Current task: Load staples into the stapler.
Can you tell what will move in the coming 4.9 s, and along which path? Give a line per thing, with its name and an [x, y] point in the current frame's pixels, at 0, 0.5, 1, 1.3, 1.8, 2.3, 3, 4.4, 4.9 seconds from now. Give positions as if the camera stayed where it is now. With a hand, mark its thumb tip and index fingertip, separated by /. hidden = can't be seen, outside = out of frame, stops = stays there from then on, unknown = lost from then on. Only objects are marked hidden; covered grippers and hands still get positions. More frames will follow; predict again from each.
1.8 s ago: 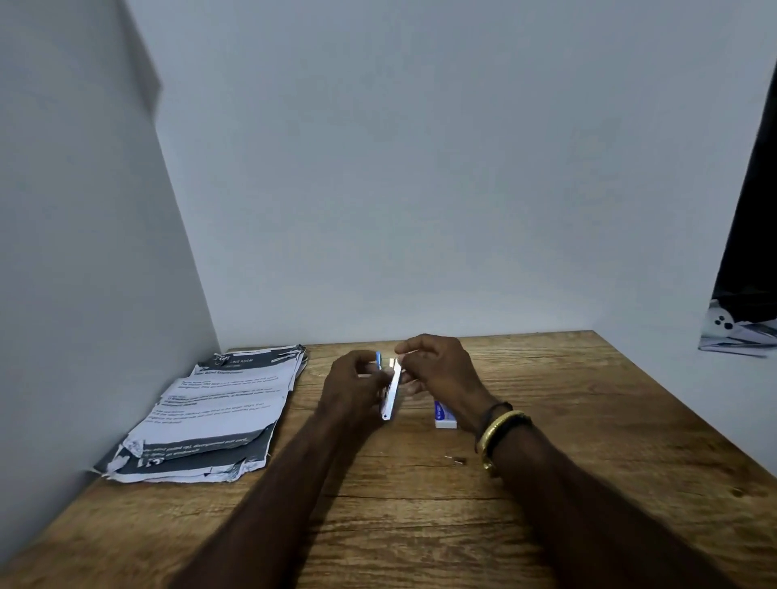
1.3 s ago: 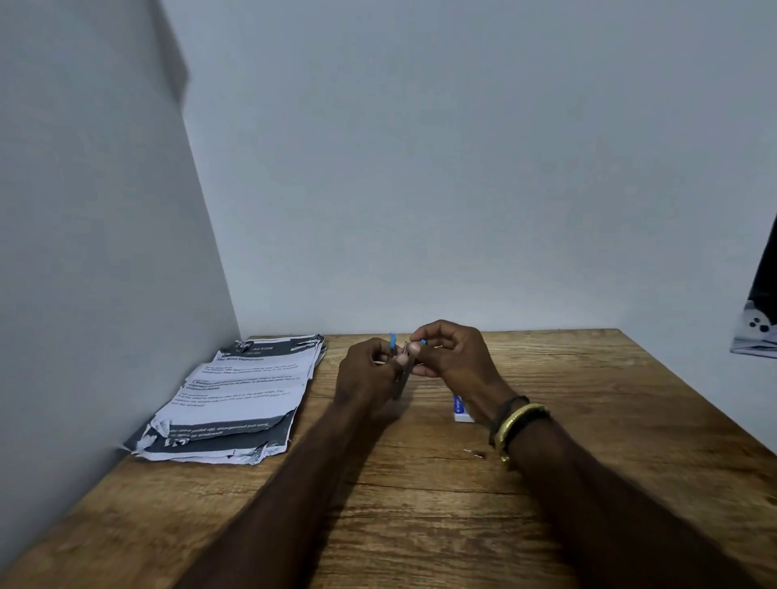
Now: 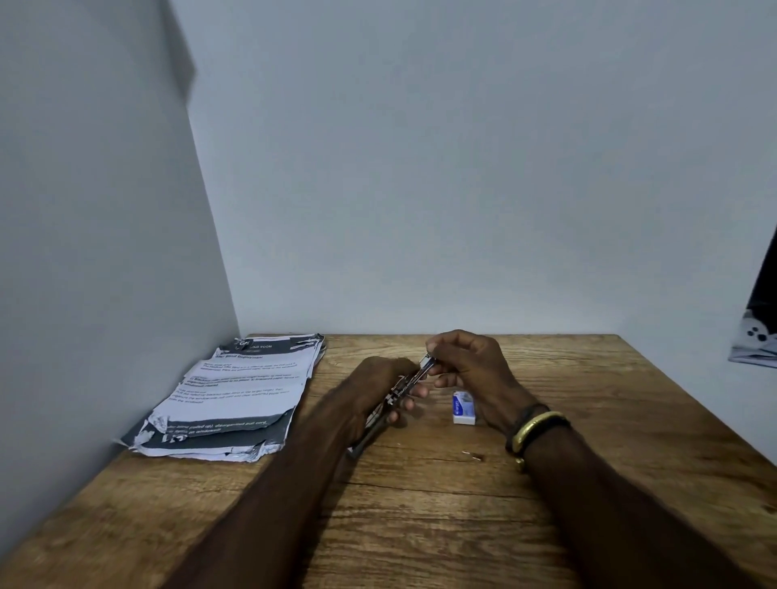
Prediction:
metal stapler with blue tip: [391, 402] [388, 407] [390, 412] [397, 395] [410, 374] [404, 364] [406, 368] [412, 392] [417, 391]
left hand: [418, 367]/[429, 379] [424, 352]/[425, 383] [412, 373]/[426, 391] [405, 362]/[418, 368] [417, 381]/[414, 373] [412, 372]/[412, 365] [413, 372]/[412, 367] [411, 398]/[402, 393] [418, 392]/[410, 378]
right hand: [430, 349]/[427, 350] [427, 349]/[422, 354] [428, 360]/[425, 364] [436, 356]/[437, 359] [449, 346]/[444, 351] [452, 359]/[429, 346] [447, 364]/[428, 356] [425, 405]/[435, 406] [442, 387]/[457, 389]

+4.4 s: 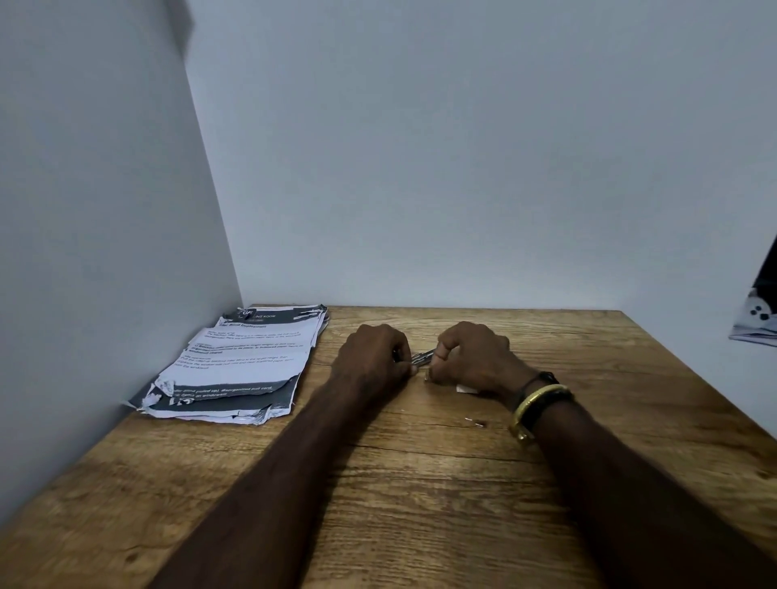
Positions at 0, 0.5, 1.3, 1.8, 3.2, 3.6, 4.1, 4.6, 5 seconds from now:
metal stapler with blue tip: [416, 361] [421, 359] [399, 369] stops
small blue and white staple box: [466, 389] [466, 378] [432, 333] [414, 321] [413, 330] [412, 329] [400, 323] stops
short strip of staples: hidden [428, 379] [428, 379] [428, 379] [428, 379] [428, 379] [428, 379] [428, 379] [428, 355]
short strip of staples: hidden hidden hidden hidden hidden [442, 324] [448, 360] [444, 379] [444, 379]
left hand: [415, 367]/[406, 362] [423, 361]/[415, 347] [421, 323]/[409, 328] [413, 323]/[398, 322] [414, 331]/[400, 330] [410, 329]/[391, 324] [397, 324]/[380, 323] stops
right hand: [429, 374]/[439, 374] [446, 356]/[461, 359] [425, 315]/[438, 326] [428, 315]/[428, 319] [433, 334]/[433, 340] [446, 317]/[443, 327] [452, 355]/[455, 365] [456, 356]/[454, 361] [425, 373]/[433, 374]

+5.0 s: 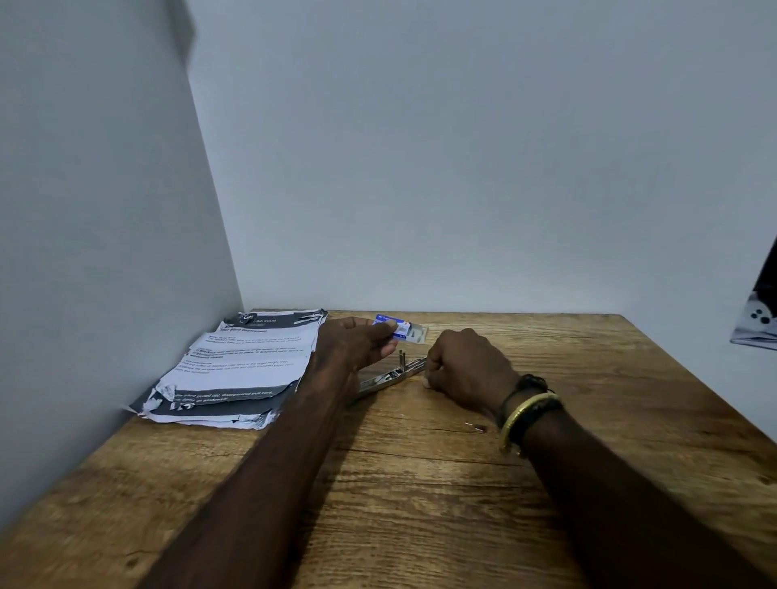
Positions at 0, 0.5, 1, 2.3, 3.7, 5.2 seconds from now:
metal stapler with blue tip: [393, 375] [393, 375] [393, 375] [393, 375] [418, 365] [422, 352]
small blue and white staple box: [398, 328] [409, 334] [409, 333] [408, 331] hidden [469, 373]
short strip of staples: [428, 359] [427, 327] hidden hidden hidden hidden
left hand: [397, 328]/[379, 328] [408, 334]/[393, 332] [411, 334]/[402, 338] [405, 331]/[392, 331] [417, 376]/[399, 376] [417, 356]/[409, 345]
right hand: [424, 377]/[433, 378] [429, 319]/[426, 327] [418, 334]/[420, 333] [424, 336]/[426, 335] [447, 373]/[450, 375] [444, 346]/[437, 334]

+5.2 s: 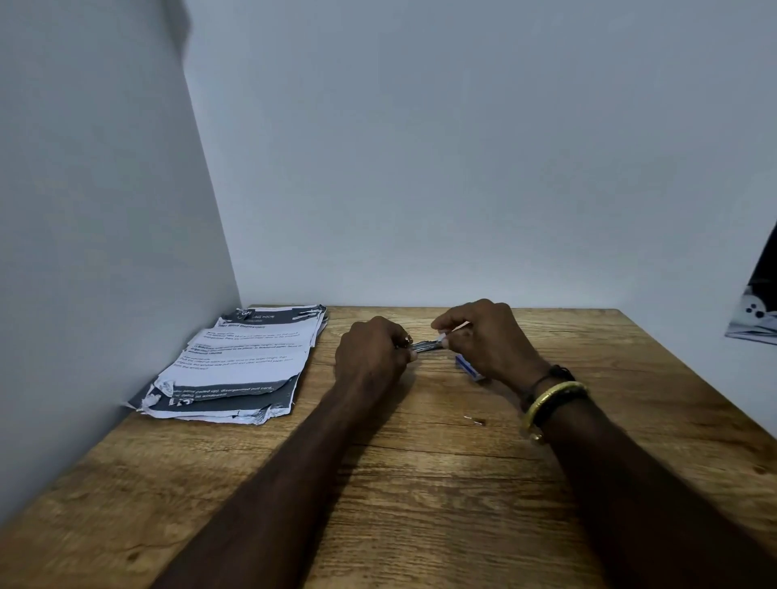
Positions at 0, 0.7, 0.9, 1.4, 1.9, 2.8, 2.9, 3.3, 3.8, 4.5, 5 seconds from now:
metal stapler with blue tip: [421, 347] [424, 349] [425, 348] [424, 349] [424, 348] [426, 340] [427, 338] [428, 342] [425, 345] [411, 346] [430, 323]
left hand: [416, 351]/[408, 340] [423, 351]/[417, 339] [424, 350]/[418, 338] [425, 351]/[420, 340] [425, 350]/[418, 340] [419, 337]/[417, 329] [419, 334]/[415, 316] [420, 343]/[425, 332] [410, 346]/[419, 336] [400, 351]/[415, 341] [417, 334]/[433, 334]
right hand: [444, 341]/[436, 329] [437, 344]/[431, 338] [441, 341]/[436, 336] [435, 345]/[432, 341] [435, 345]/[430, 333] [452, 333]/[448, 335] [454, 331]/[450, 333] [450, 332]/[445, 334] [451, 332]/[446, 331] [423, 385]/[417, 346] [426, 334]/[437, 299]

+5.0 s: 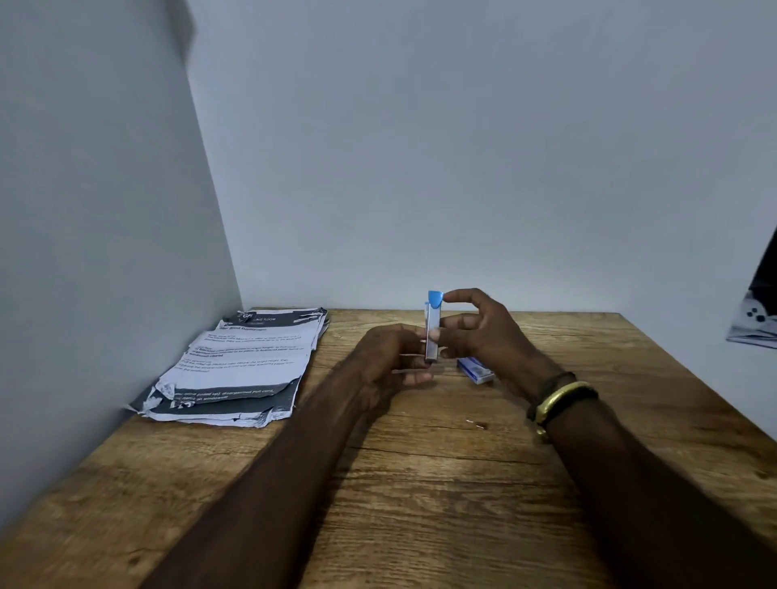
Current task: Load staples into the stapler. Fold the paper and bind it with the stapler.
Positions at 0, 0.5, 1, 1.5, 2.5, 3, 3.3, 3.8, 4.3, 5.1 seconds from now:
metal stapler with blue tip: [433, 328] [431, 353] [437, 361] [433, 374] [436, 381] stops
printed paper sheet with torn edges: [244, 358] [244, 358] [244, 358] [244, 358] [244, 358] [253, 355] [255, 344] [265, 308] [353, 303] [435, 348]
left hand: [420, 338]/[436, 339] [437, 325]/[430, 345] [433, 342]/[418, 343] [426, 361]/[415, 361] [275, 333]/[281, 334] [265, 355]/[280, 342] [252, 346]/[267, 332] [242, 307]/[245, 293] [305, 303]/[309, 288] [383, 329]/[383, 326]
right hand: [429, 339]/[441, 303] [433, 360]/[442, 316] [434, 367]/[438, 331] [427, 375]/[443, 356] [299, 340]/[297, 335] [301, 349]/[319, 329] [298, 336]/[301, 336] [313, 317]/[316, 320] [404, 312]/[403, 310] [491, 326]/[483, 320]

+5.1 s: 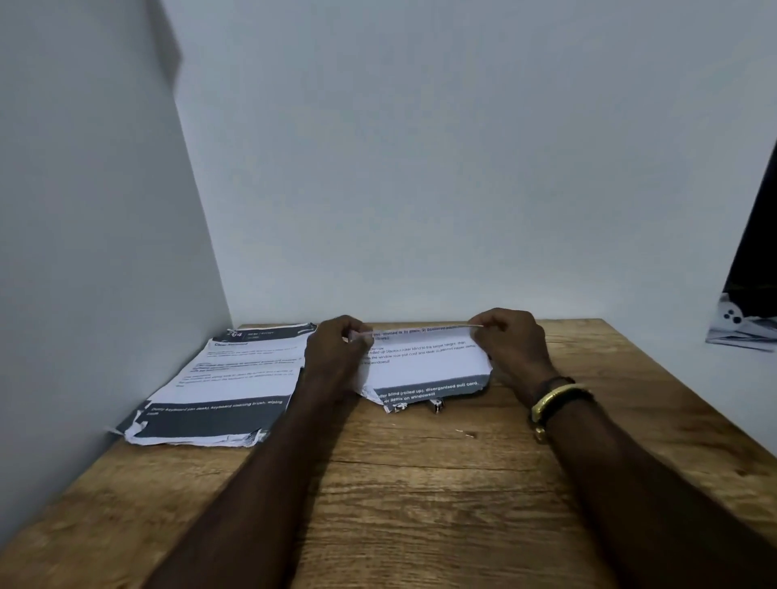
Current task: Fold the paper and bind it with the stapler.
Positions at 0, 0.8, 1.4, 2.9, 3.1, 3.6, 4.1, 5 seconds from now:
metal stapler with blue tip: [435, 406] [435, 406] [435, 406] [389, 295] [379, 303] [383, 307] [385, 309] [392, 362]
printed paper sheet with torn edges: [422, 358] [426, 308] [422, 324] [418, 360] [424, 358] [429, 359] [431, 362] [377, 332]
left hand: [370, 341]/[371, 338] [380, 307]/[384, 306] [376, 340]/[379, 319] [384, 348]/[373, 336] [385, 347]/[375, 334] [391, 345]/[373, 332] [394, 346]/[372, 335] [358, 339]/[350, 321]
right hand: [476, 335]/[468, 328] [479, 285]/[474, 283] [479, 314]/[471, 319] [389, 302]/[388, 286] [381, 312]/[377, 292] [384, 312]/[382, 298] [386, 315]/[385, 300] [389, 370]/[394, 357]

